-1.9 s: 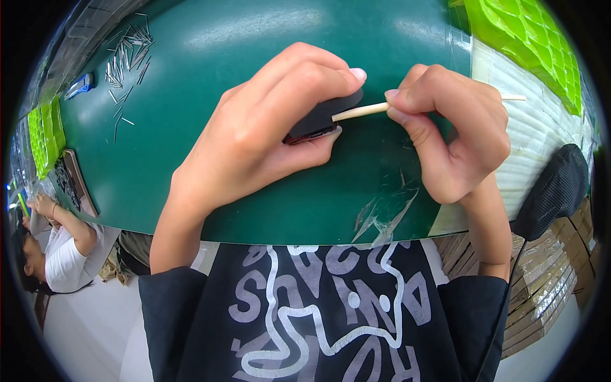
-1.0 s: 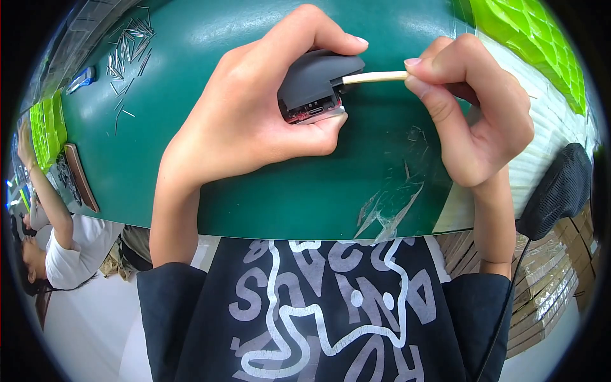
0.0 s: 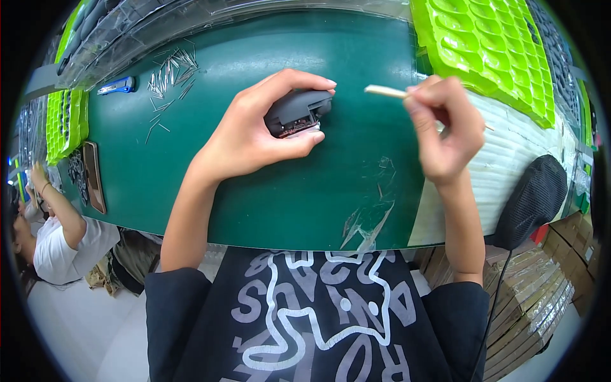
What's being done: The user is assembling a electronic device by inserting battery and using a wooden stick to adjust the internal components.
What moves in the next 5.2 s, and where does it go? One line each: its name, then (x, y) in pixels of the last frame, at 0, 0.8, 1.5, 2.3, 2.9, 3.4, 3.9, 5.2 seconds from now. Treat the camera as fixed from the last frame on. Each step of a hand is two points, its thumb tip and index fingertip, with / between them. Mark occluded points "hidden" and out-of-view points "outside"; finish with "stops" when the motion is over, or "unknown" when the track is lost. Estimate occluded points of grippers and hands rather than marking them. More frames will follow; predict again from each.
wooden stick: (434, 103) (403, 115) (394, 120) (415, 108) (403, 96) (407, 99) (408, 101) (417, 97)
earbud case inner body with battery: hidden hidden hidden outside outside outside hidden (299, 126)
left hand: (310, 134)/(323, 85) (309, 144)/(338, 95) (306, 143)/(335, 89) (315, 147)/(334, 88) unknown
right hand: (411, 94)/(416, 97) (367, 109)/(374, 117) (362, 131)/(328, 111) (376, 111)/(358, 93) (361, 93)/(353, 73) (357, 92)/(350, 75) (355, 94)/(351, 77) (536, 41)/(535, 36)

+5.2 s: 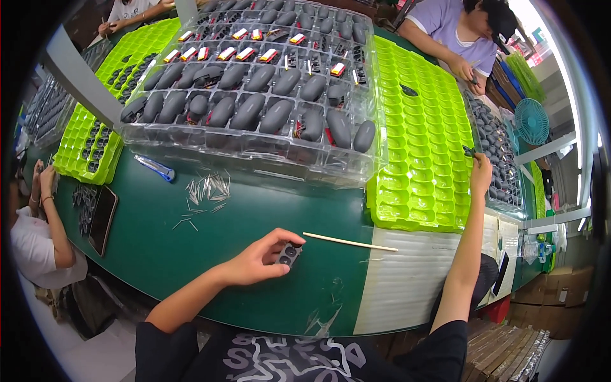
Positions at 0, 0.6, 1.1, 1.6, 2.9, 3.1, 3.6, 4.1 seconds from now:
earbud case inner body with battery: (288, 254) (298, 258) (296, 257) (304, 247) (340, 237) (341, 238) (333, 240) (325, 242)
dark gray oval case lid: (471, 154) (313, 258) (314, 258) (310, 239) (311, 237) (310, 242) stops
left hand: (288, 268)/(299, 243) (314, 225)/(322, 251) (311, 238)/(315, 253) (294, 229)/(313, 225) (301, 242)/(310, 216) (294, 232)/(310, 219) (305, 247)/(307, 220) (312, 257)/(307, 222)
right hand: (472, 161)/(472, 157) (335, 261)/(323, 256) (330, 262)/(329, 248) (317, 257)/(316, 239) (331, 250)/(337, 229) (329, 251)/(336, 225) (320, 255)/(333, 218) (323, 256)/(328, 222)

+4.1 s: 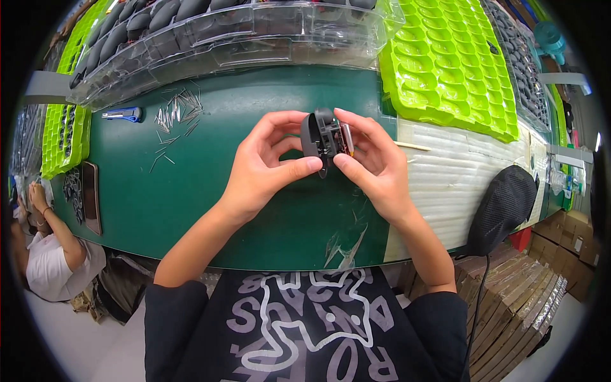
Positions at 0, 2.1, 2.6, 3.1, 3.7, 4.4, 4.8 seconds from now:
earbud case inner body with battery: (335, 140) (330, 142) (328, 145) (322, 141) (315, 110) (320, 122) (307, 160)
dark gray oval case lid: (314, 143) (308, 142) (308, 145) (311, 136) (310, 104) (313, 116) (302, 152)
left hand: (319, 164)/(306, 118) (319, 163)/(297, 118) (321, 166)/(298, 122) (321, 153)/(319, 127) (324, 124)/(322, 103) (327, 138)/(326, 107) (306, 173)/(314, 141)
right hand: (336, 161)/(336, 113) (332, 162)/(329, 118) (331, 166)/(327, 123) (318, 169)/(317, 126) (183, 154)/(182, 144) (204, 149)/(196, 141) (313, 135)/(305, 126)

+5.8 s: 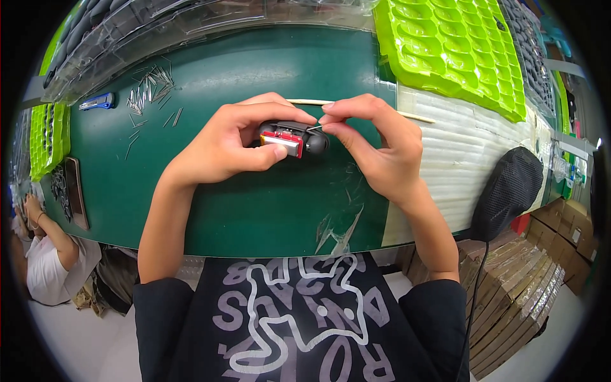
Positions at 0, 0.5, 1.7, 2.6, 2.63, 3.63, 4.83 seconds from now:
wooden stick: (363, 108) (363, 108) (363, 108) (363, 108) (363, 108) (372, 108) (364, 122)
earbud case inner body with battery: (290, 142) (289, 140) (289, 157) (287, 158) (286, 157) (262, 117) (277, 137)
dark gray oval case lid: (290, 129) (289, 128) (293, 144) (293, 146) (292, 144) (268, 104) (277, 124)
thin metal hinge pin: (314, 127) (314, 125) (317, 149) (314, 152) (315, 151) (290, 102) hidden
left hand: (271, 154)/(303, 123) (272, 155)/(303, 122) (270, 173)/(304, 139) (271, 175)/(303, 140) (272, 173)/(302, 139) (246, 134)/(272, 97) (269, 156)/(293, 111)
right hand: (330, 125)/(330, 108) (332, 127)/(340, 123) (327, 160)/(325, 135) (321, 170)/(319, 145) (321, 169)/(317, 143) (354, 107)/(361, 106) (345, 120)/(351, 124)

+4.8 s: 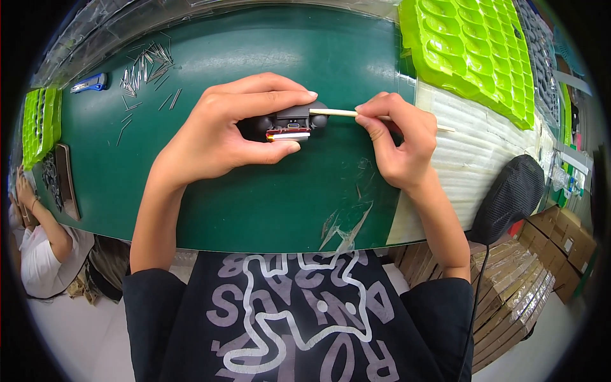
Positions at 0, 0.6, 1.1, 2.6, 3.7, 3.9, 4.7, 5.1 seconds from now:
wooden stick: (384, 117) (385, 120) (387, 120) (386, 124) (392, 108) (389, 104) stops
earbud case inner body with battery: (288, 126) (289, 132) (286, 130) (288, 136) outside outside hidden hidden
left hand: (278, 147)/(308, 98) (284, 155)/(312, 101) (283, 158)/(304, 107) (291, 154)/(294, 118) unknown
right hand: (361, 112)/(368, 118) (362, 115)/(370, 121) (367, 117)/(373, 123) (363, 121)/(372, 126) (356, 100)/(354, 88) (350, 99)/(347, 88) (348, 98)/(348, 86) (348, 94)/(346, 85)

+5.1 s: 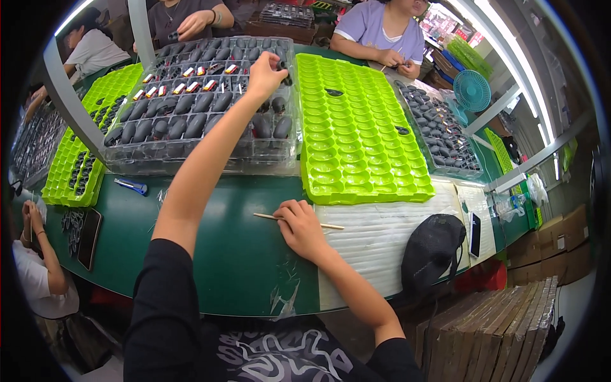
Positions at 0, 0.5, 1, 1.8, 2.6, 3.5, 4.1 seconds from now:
earbud case inner body with battery: (280, 66) (240, 231) (245, 257) (239, 251) (259, 215) (268, 216) (281, 209)
dark gray oval case lid: (402, 130) (402, 130) (407, 134) (350, 125) (253, 211) (242, 207) (247, 202)
left hand: (287, 71)/(275, 59) (230, 222)/(243, 214) (241, 248)/(251, 242) (238, 233)/(249, 242) (241, 205)/(266, 209) (229, 201)/(254, 197) (234, 210)/(245, 195)
right hand: (281, 222)/(279, 217) (323, 188)/(322, 178) (414, 143)/(410, 133) (353, 138)/(353, 131) (267, 229)/(271, 202) (275, 224)/(276, 211) (293, 210)/(285, 201)

